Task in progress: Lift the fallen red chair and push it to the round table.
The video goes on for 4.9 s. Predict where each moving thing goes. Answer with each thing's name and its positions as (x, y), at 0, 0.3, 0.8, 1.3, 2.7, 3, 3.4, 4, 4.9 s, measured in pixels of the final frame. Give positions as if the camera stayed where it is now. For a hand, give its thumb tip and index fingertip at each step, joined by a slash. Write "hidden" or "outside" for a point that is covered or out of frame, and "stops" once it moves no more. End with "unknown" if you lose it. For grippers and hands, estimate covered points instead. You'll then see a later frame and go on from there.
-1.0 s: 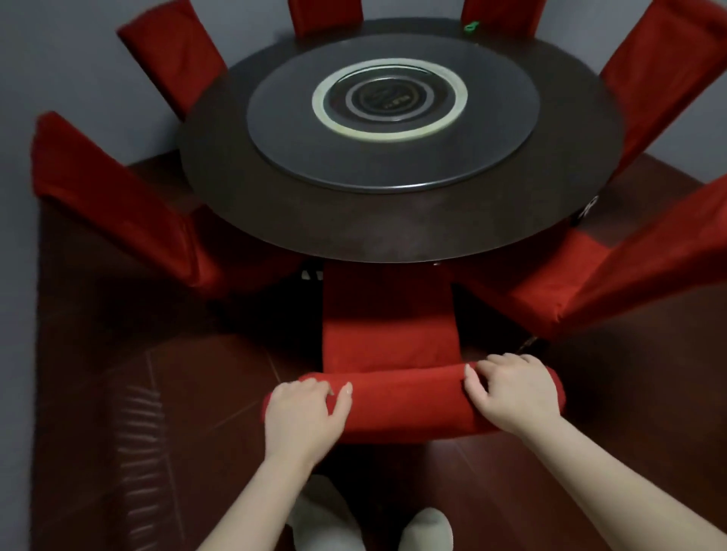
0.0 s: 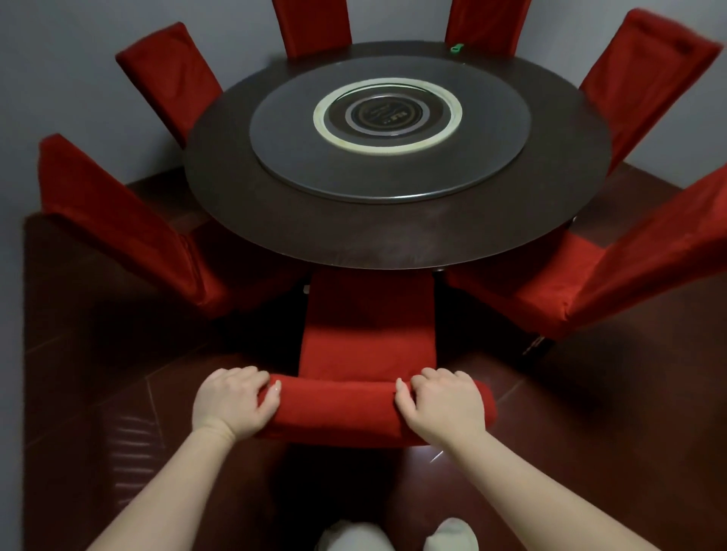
red covered dining chair: (366, 377) (349, 381) (342, 377) (340, 374) (565, 302) stops
red covered dining chair: (608, 273) (608, 273) (608, 273) (608, 273) (608, 273) (608, 273) (608, 273) (608, 273) (598, 259)
left hand: (276, 382)/(260, 394) (263, 383)/(246, 396) (258, 379)/(250, 387) (255, 376)/(247, 382) (483, 340)/(480, 308) (657, 368)/(644, 333) outside outside outside/(707, 226)
right hand: (402, 379)/(423, 404) (389, 383)/(408, 410) (386, 379)/(403, 401) (382, 380)/(397, 401) (531, 377)/(551, 324) outside outside outside outside

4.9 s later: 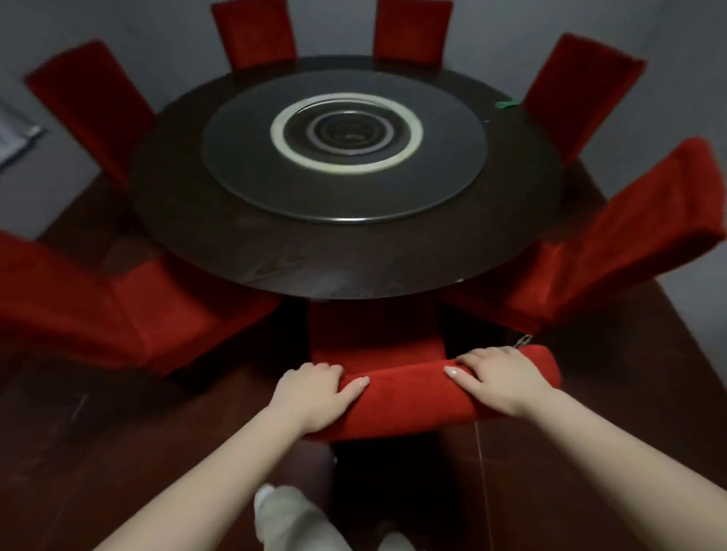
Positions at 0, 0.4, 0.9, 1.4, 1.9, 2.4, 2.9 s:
red covered dining chair: (392, 375) (399, 382) (387, 381) (368, 393) (364, 396) (363, 381) (369, 386)
left hand: (365, 378)/(338, 378) (364, 402)/(342, 428) (342, 396)/(321, 416) (318, 423)/(296, 451) (292, 417)/(272, 438) (297, 389)/(278, 412) (314, 403)/(294, 427)
right hand: (446, 366)/(454, 360) (477, 367)/(490, 377) (461, 363)/(481, 378) (443, 380)/(464, 394) (428, 402)/(451, 420) (425, 379)/(445, 395) (442, 381)/(462, 398)

